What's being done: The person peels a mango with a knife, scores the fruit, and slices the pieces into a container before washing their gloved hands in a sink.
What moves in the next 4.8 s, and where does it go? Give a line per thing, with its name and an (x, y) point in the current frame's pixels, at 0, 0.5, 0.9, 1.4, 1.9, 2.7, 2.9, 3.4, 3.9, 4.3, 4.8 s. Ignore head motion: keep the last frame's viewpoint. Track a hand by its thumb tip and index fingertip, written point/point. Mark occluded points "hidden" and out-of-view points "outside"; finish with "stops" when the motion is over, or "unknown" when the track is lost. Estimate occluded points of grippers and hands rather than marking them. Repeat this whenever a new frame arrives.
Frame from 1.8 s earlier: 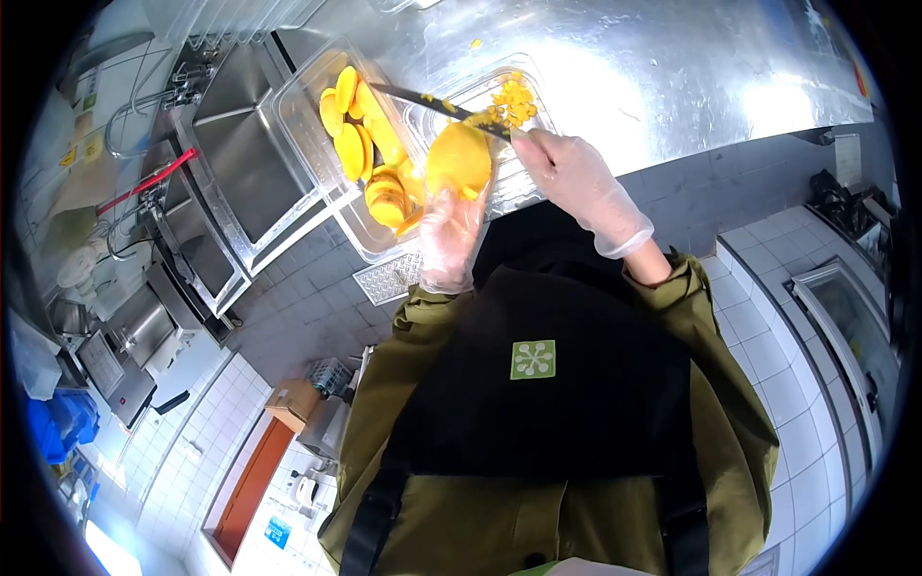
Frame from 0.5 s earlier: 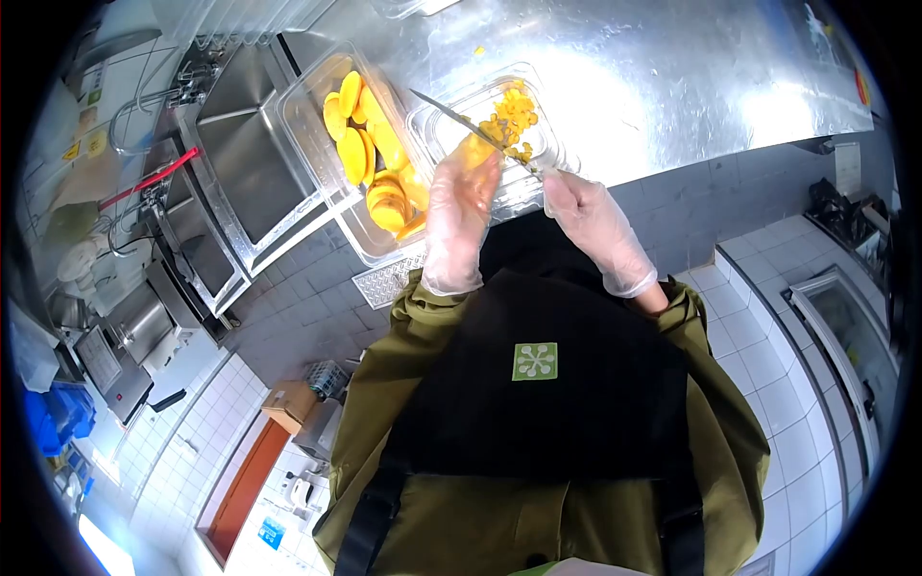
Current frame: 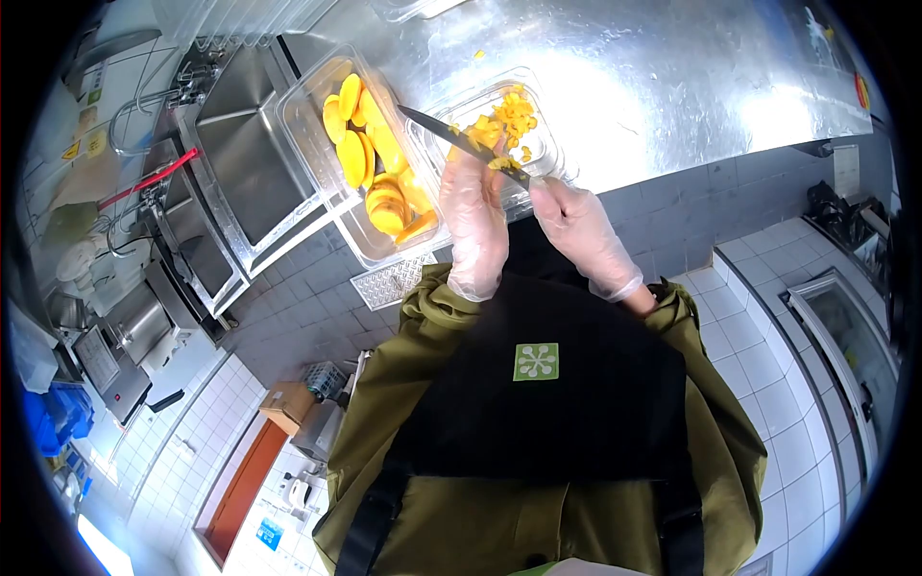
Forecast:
black kitchen knife: (483, 153) (477, 136) (477, 152) (472, 143) (482, 135) (491, 147) (498, 134) (511, 154) (510, 159) (536, 164) (603, 186)
yellow mango piece: (473, 145) (453, 151) (455, 146) (449, 158) (459, 155) (469, 163) (469, 160) (335, 168) (350, 75) (354, 90) (354, 90)
left hand: (470, 154)/(475, 136) (477, 163)/(477, 151) (467, 161)/(470, 150) (473, 170)/(473, 155) (478, 172)/(475, 147) (472, 193)/(472, 158) (460, 189)/(462, 162) (322, 187)/(323, 183) (344, 75)/(345, 73) (510, 180)/(514, 142) (503, 174)/(505, 174)
right hand: (533, 191)/(536, 193) (524, 173)/(539, 174) (523, 186)/(538, 193) (516, 180)/(531, 182) (527, 172)/(541, 180) (544, 181)/(556, 188) (549, 174)/(561, 182) (556, 180)/(580, 188) (551, 185)/(578, 190) (551, 188)/(577, 184) (635, 214)/(662, 213)

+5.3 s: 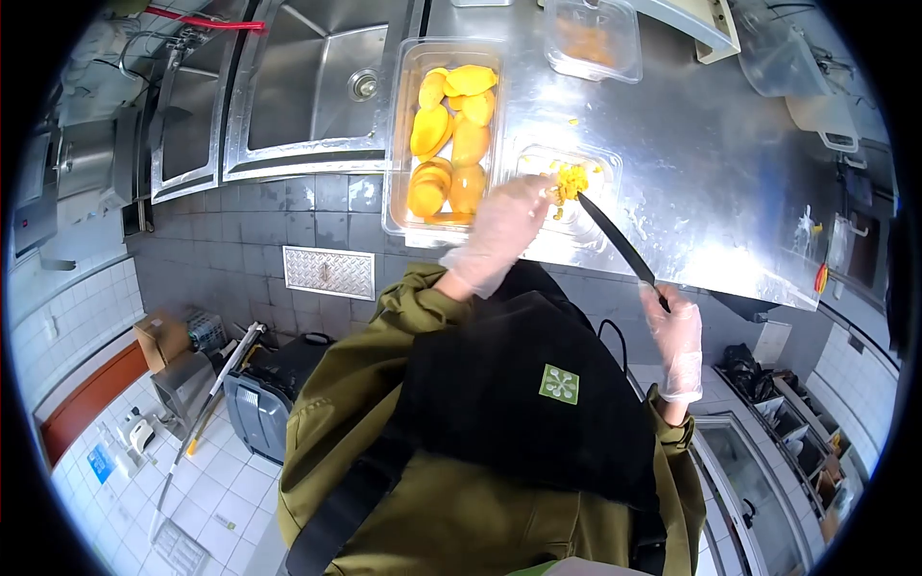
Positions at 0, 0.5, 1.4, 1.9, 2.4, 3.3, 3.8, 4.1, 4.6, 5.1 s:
black kitchen knife: (628, 252) (612, 248) (623, 206) (602, 200) (609, 214) (609, 206) (607, 224) (609, 214) (620, 238) (609, 233)
yellow mango half: (470, 143) (467, 143) (473, 133) (576, 149) (575, 144) (581, 140) (580, 136) (587, 141) (575, 134) (576, 142)
left hand: (548, 198)/(548, 182) (472, 136)/(460, 123) (458, 105)/(487, 91) (535, 103)/(600, 119) (543, 103)/(597, 122) (548, 96)/(603, 111) (547, 92)/(599, 107) (555, 96)/(608, 112) (542, 86)/(590, 96) (544, 97)/(595, 110)
right hand: (648, 288)/(658, 292) (629, 285)/(638, 283) (637, 272)/(647, 237) (631, 287)/(633, 237) (633, 296)/(635, 247) (638, 291)/(642, 240) (646, 316)/(643, 265) (643, 304)/(643, 252) (646, 319)/(653, 273) (645, 318)/(641, 269)

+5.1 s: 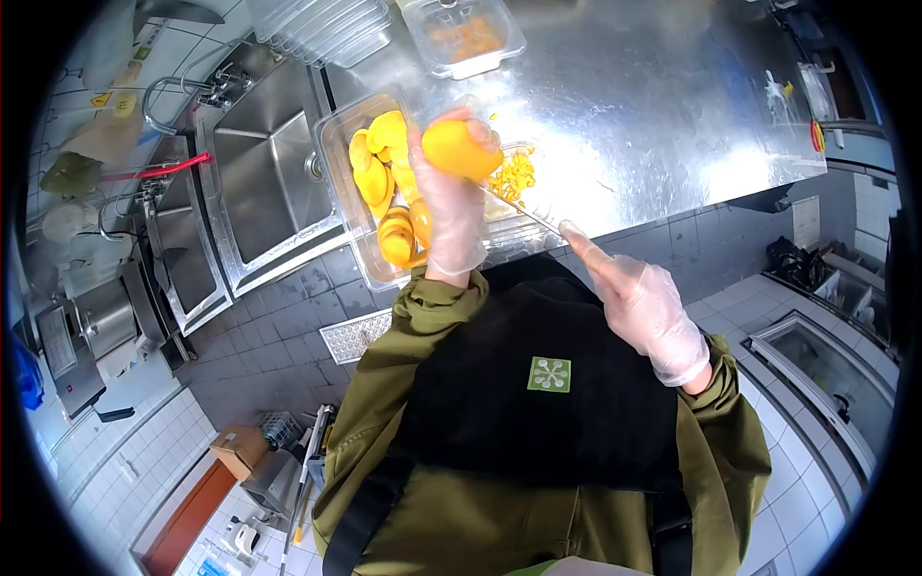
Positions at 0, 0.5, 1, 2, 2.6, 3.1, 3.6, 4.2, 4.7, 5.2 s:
black kitchen knife: (530, 215) (524, 192) (541, 200) (548, 200) (544, 187) (550, 185) (540, 177) (545, 186) (539, 180) (541, 177)
yellow mango half: (461, 150) (470, 154) (458, 152) (452, 149) (451, 142) (461, 141) (499, 151) (511, 168) (509, 165) (515, 168)
left hand: (409, 130)/(463, 111) (421, 127)/(484, 121) (406, 130)/(469, 122) (395, 128)/(460, 120) (397, 121)/(461, 116) (410, 118)/(464, 105) (467, 129)/(493, 115) (473, 144)/(509, 139) (468, 141)/(497, 135) (470, 144)/(503, 139)
right hand: (607, 277)/(576, 233) (605, 261)/(575, 212) (610, 271)/(585, 223) (619, 270)/(595, 223) (615, 255)/(589, 208) (618, 256)/(598, 209) (606, 241)/(582, 203) (609, 242)/(583, 206) (605, 234)/(582, 202) (603, 230)/(584, 196)

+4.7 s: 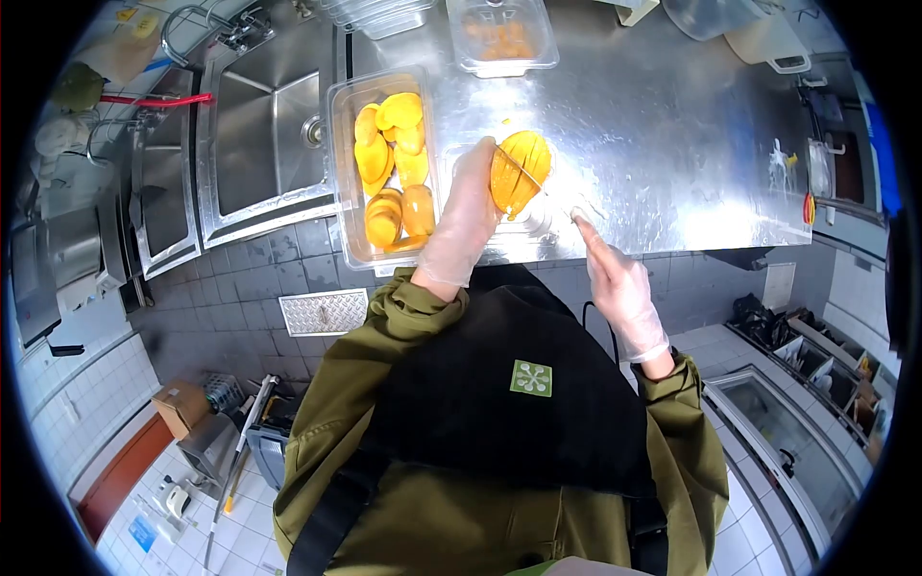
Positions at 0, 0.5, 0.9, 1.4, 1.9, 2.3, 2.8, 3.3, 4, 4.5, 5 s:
black kitchen knife: (546, 193) (550, 190) (547, 192) (541, 197) (540, 187) (543, 189) (542, 189) (542, 188) (535, 188) (529, 206) (525, 204)
yellow mango half: (520, 171) (525, 176) (518, 180) (521, 187) (524, 191) (522, 191) (518, 194) (519, 196) (517, 192) (523, 196) (519, 189)
left hand: (487, 139)/(515, 140) (488, 142)/(520, 145) (482, 149)/(515, 151) (491, 149)/(523, 148) (496, 150)/(534, 151) (498, 152)/(534, 154) (494, 152)/(533, 156) (498, 157)/(530, 159) (486, 150)/(527, 158) (474, 151)/(541, 158) (473, 149)/(537, 153)
right hand: (597, 257)/(584, 223) (597, 253)/(587, 217) (592, 252)/(579, 217) (583, 249)/(570, 217) (585, 246)/(574, 212) (590, 248)/(576, 212) (589, 248)/(578, 212) (580, 250)/(575, 228) (583, 252)/(570, 216) (572, 258)/(559, 224) (571, 258)/(556, 221)

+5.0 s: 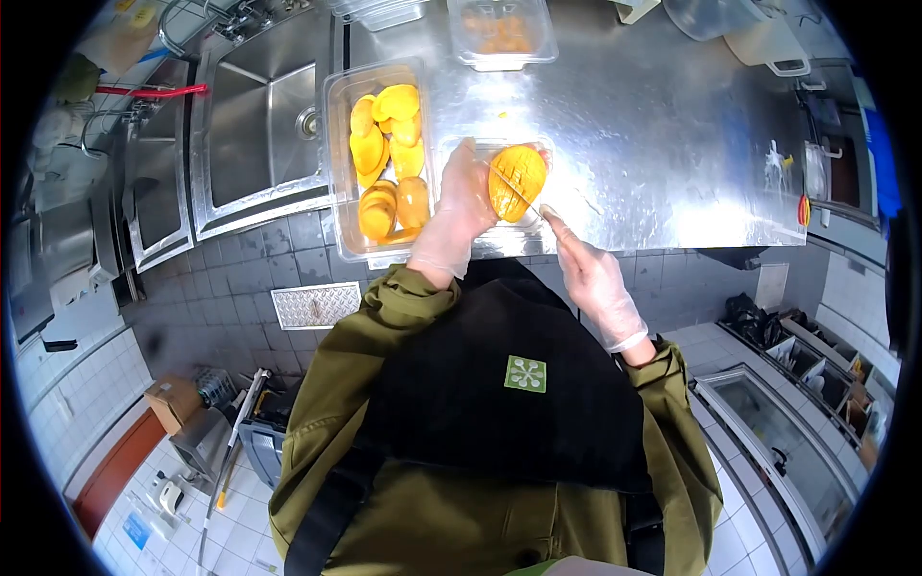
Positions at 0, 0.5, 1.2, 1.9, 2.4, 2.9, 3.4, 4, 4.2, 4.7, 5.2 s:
black kitchen knife: (521, 197) (521, 201) (517, 199) (517, 175) (516, 181) (516, 184) (517, 190) (513, 195) (554, 151) (533, 140) (540, 135)
yellow mango half: (516, 181) (516, 182) (515, 177) (515, 150) (513, 149) (517, 153) (523, 157) (520, 158) (505, 151) (516, 181) (516, 187)
left hand: (469, 141)/(534, 146) (467, 147)/(534, 148) (467, 143)/(529, 142) (471, 136)/(504, 117) (462, 140)/(504, 127) (465, 141)/(508, 132) (468, 137)/(516, 130) (466, 138)/(512, 127) (466, 141)/(494, 130) (496, 153)/(506, 152) (494, 168)/(516, 160)
right hand: (567, 252)/(552, 215) (562, 248)/(547, 212) (560, 249)/(545, 211) (557, 233)/(547, 195) (553, 239)/(543, 201) (554, 242)/(544, 206) (554, 245)/(544, 209) (548, 243)/(542, 207) (557, 208)/(555, 187) (537, 183)/(532, 175) (537, 182)/(525, 176)

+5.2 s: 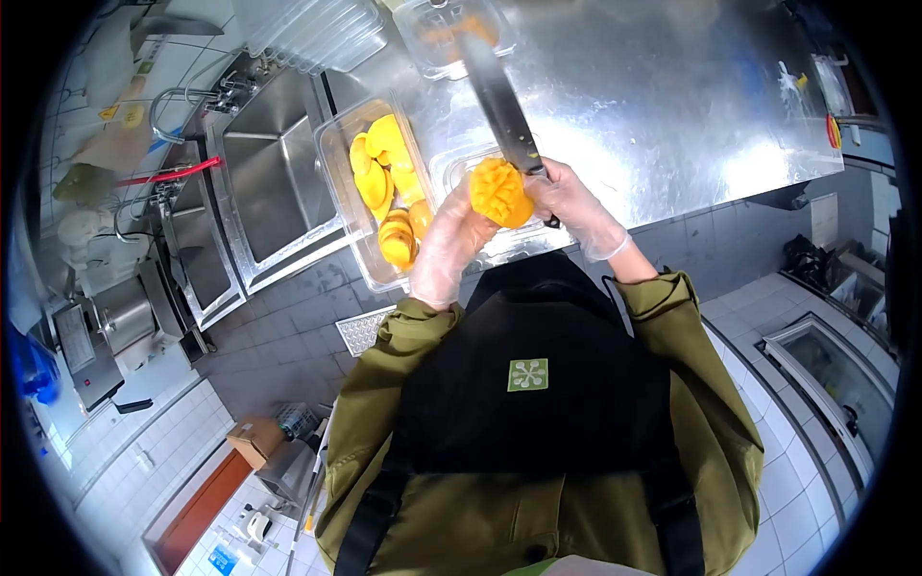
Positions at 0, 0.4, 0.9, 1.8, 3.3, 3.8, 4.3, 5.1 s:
black kitchen knife: (513, 132) (537, 133) (501, 180) (505, 174) (497, 189) (486, 185) (486, 196) (494, 175)
yellow mango half: (500, 193) (510, 197) (470, 188) (493, 189) (486, 201) (487, 206) (488, 211) (496, 217)
left hand: (465, 184)/(493, 166) (466, 195)/(493, 172) (462, 200)/(461, 180) (496, 207)/(494, 204) (481, 214)/(478, 212) (486, 223)/(484, 210) (494, 230)/(488, 213) (500, 249)/(497, 220)
right hand: (522, 181)/(511, 177) (552, 166)/(538, 187) (545, 213)/(541, 217) (542, 200)/(548, 204) (537, 208)/(535, 215) (519, 205)/(525, 221) (519, 210)/(537, 224) (528, 196)/(537, 208)

